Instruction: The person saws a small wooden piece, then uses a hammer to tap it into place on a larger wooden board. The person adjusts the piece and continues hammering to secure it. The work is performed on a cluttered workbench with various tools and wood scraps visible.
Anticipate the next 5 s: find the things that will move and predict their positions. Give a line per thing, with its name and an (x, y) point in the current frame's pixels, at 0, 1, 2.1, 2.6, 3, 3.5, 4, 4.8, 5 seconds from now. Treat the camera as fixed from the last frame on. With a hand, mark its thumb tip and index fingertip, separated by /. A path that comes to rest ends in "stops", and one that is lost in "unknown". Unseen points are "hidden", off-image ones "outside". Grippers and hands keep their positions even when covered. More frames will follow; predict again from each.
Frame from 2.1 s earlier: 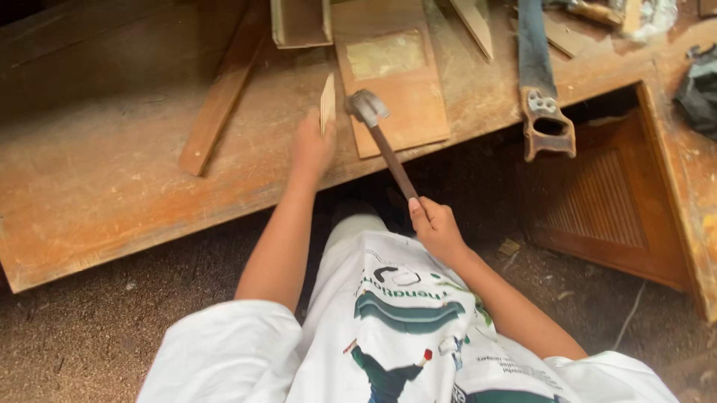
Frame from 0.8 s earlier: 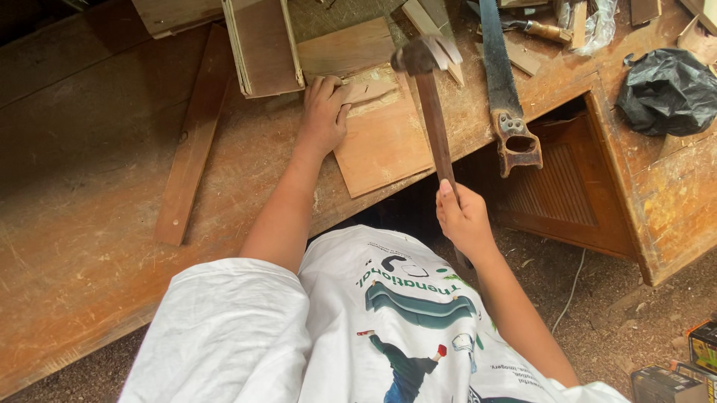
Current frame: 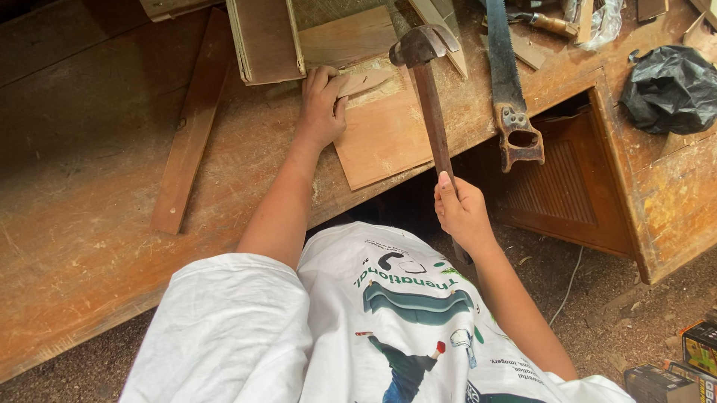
claw hammer with wooden handle: (432, 118) (403, 118) (414, 80) (419, 79) (430, 85) (399, 96) (407, 98) (427, 119) (421, 124)
right hand: (443, 177)/(439, 202) (410, 179)/(415, 189) (417, 157)/(415, 172) (422, 157)/(419, 176) (436, 156)/(430, 185) (414, 160)/(420, 184) (419, 154)/(424, 180) (403, 166)/(406, 181) (402, 157)/(411, 175)

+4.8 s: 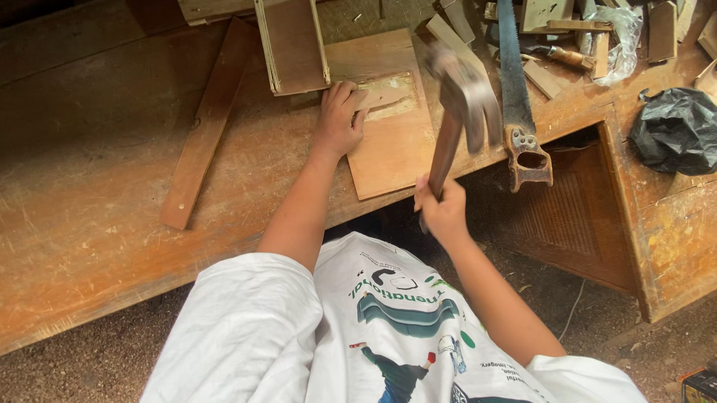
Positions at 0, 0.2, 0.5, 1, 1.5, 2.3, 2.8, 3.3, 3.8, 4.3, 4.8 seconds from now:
claw hammer with wooden handle: (448, 137) (441, 141) (436, 153) (408, 162) (415, 149) (408, 144) (404, 143) (396, 146) (400, 150) (404, 156) (404, 149)
small thin wooden piece: (379, 97) (379, 100) (382, 104) (368, 105) (373, 98) (369, 104) (365, 103) (362, 104) (366, 102) (364, 108) (365, 102)
right hand: (421, 180)/(422, 195) (420, 171)/(427, 190) (425, 172)/(422, 188) (408, 179)/(411, 194) (411, 174)/(416, 190) (404, 164)/(410, 185) (401, 164)/(408, 190) (394, 167)/(401, 187) (396, 165)/(401, 188) (405, 168)/(411, 189) (398, 162)/(407, 189)

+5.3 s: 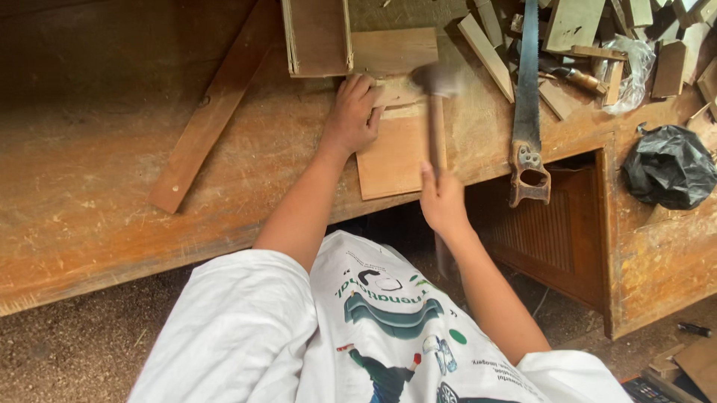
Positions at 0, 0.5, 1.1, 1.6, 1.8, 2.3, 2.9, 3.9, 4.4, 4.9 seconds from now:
claw hammer with wooden handle: (438, 146) (423, 153) (434, 148) (424, 135) (448, 125) (427, 151) (418, 146) (480, 181) (490, 189) (490, 198)
small thin wooden piece: (395, 93) (386, 97) (392, 92) (392, 93) (393, 94) (387, 93) (379, 91) (436, 106) stops
left hand: (380, 109)/(382, 92) (378, 108)/(379, 91) (379, 105)/(379, 88) (378, 105)/(378, 88) (378, 105)/(378, 88) (377, 104)/(378, 88) (376, 102)/(377, 85) (374, 123)/(371, 95) (374, 107)/(353, 108) (407, 59)/(388, 22)
right hand: (425, 162)/(427, 189) (419, 161)/(419, 189) (425, 160)/(427, 183) (421, 153)/(422, 181) (436, 155)/(430, 175) (421, 165)/(422, 193) (424, 156)/(419, 186) (473, 193)/(457, 219) (480, 185)/(464, 212) (475, 202)/(465, 230)

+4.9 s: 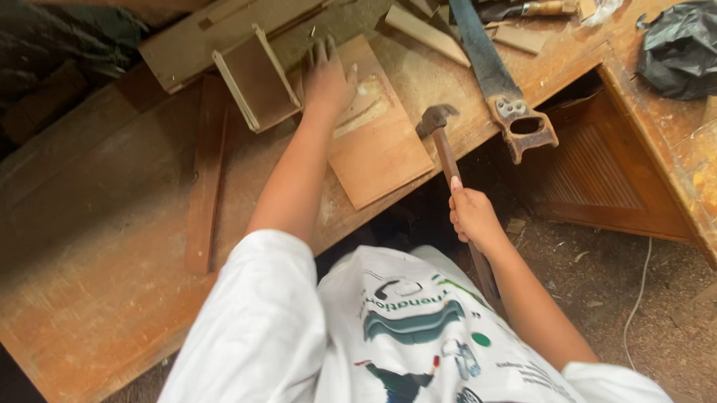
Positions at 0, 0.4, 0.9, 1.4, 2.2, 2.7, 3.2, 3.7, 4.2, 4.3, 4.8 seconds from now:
claw hammer with wooden handle: (451, 174) (472, 166) (479, 128) (445, 113) (439, 140) stops
rectangular wooden board with chiseled recess: (363, 122) (363, 122) (363, 122) (363, 122) (349, 104) (350, 105) stops
left hand: (354, 67)/(328, 42) (362, 70)/(335, 53) (387, 187)/(373, 134) (364, 190)/(395, 162) (374, 182)/(376, 149) (347, 163)/(323, 168) (341, 163)/(337, 175) (340, 167)/(335, 180) (341, 167)/(328, 179) (342, 166)/(321, 176) (344, 162)/(330, 174)
right hand: (454, 180)/(453, 209) (457, 189)/(459, 218) (447, 138)/(458, 156) (407, 109)/(425, 119) (397, 152)/(411, 144) (394, 154)/(413, 161) (397, 155)/(413, 161) (397, 152)/(421, 156) (398, 156)/(419, 160) (397, 156)/(419, 160) (394, 152)/(424, 149)

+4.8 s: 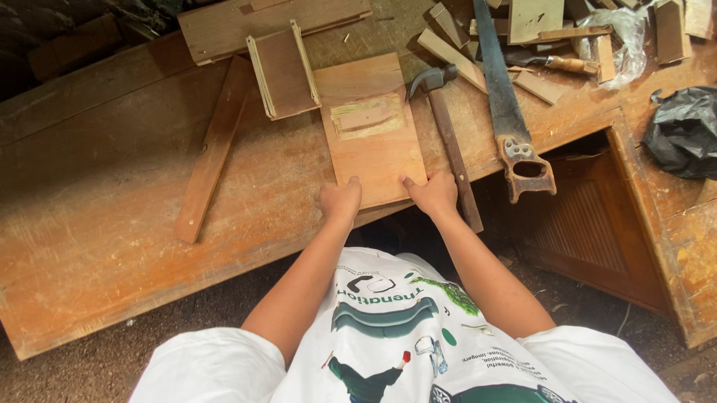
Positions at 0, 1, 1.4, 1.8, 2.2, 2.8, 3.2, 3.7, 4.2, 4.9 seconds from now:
rectangular wooden board with chiseled recess: (371, 131) (368, 132) (369, 134) (373, 135) (378, 141) (376, 137) (382, 140) stops
left hand: (356, 178)/(340, 188) (354, 180)/(327, 186) (356, 181)/(339, 193) (368, 190)/(338, 193) (363, 189)/(341, 197) (366, 189)/(344, 197) (367, 186)/(355, 198) (365, 189)/(347, 197) stops
right hand: (402, 175)/(430, 177) (398, 178)/(422, 189) (399, 178)/(425, 188) (408, 178)/(427, 190) (406, 187)/(426, 201) (409, 193)/(433, 191) (436, 198)/(434, 200) (405, 195)/(399, 201) (404, 197)/(397, 206) (404, 201)/(398, 209)

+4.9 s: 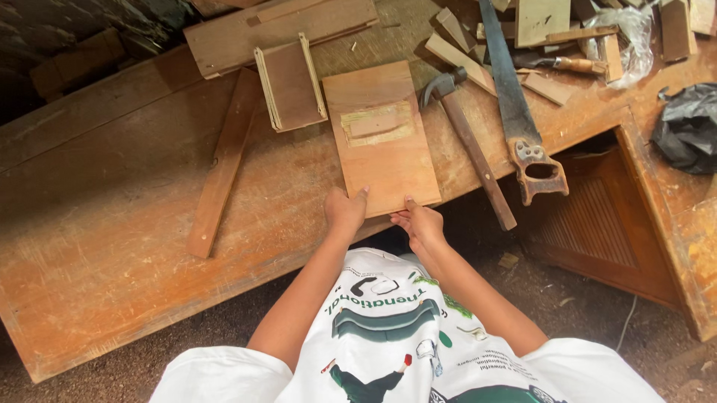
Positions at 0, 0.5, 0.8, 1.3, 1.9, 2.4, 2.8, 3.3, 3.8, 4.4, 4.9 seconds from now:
claw hammer with wooden handle: (472, 146) (472, 146) (472, 146) (504, 137) (536, 144) (527, 144) (526, 153) (516, 169) (504, 160) (507, 155) (541, 188)
small thin wooden piece: (376, 124) (376, 124) (376, 124) (376, 124) (388, 116) (367, 110) (382, 122) (391, 149) (390, 123) (393, 127) (391, 153)
rectangular wooden board with chiseled recess: (382, 140) (379, 146) (383, 141) (389, 136) (385, 138) (381, 112) (393, 108) (386, 131) (368, 131) (368, 131) (375, 156)
U-shaped plywood box piece: (290, 84) (290, 84) (290, 84) (290, 84) (290, 84) (275, 96) (280, 95) (285, 133) (278, 200) (296, 225) (296, 225)
left hand: (367, 190)/(350, 200) (361, 194)/(354, 214) (360, 189)/(354, 212) (364, 167)/(353, 186) (389, 126)/(373, 113) (376, 109)/(368, 118) (387, 125)/(379, 96) (393, 162)/(386, 142) (399, 126)/(390, 131) (390, 108)/(383, 112) (380, 158)/(385, 136)
right hand: (410, 197)/(404, 205) (406, 204)/(400, 210) (415, 206)/(418, 221) (469, 155)/(492, 143) (472, 163)/(485, 162) (469, 164)/(479, 167) (472, 168)/(480, 172) (473, 179)/(481, 181) (462, 172)/(466, 177) (462, 168)/(473, 171) (478, 191)/(486, 192)

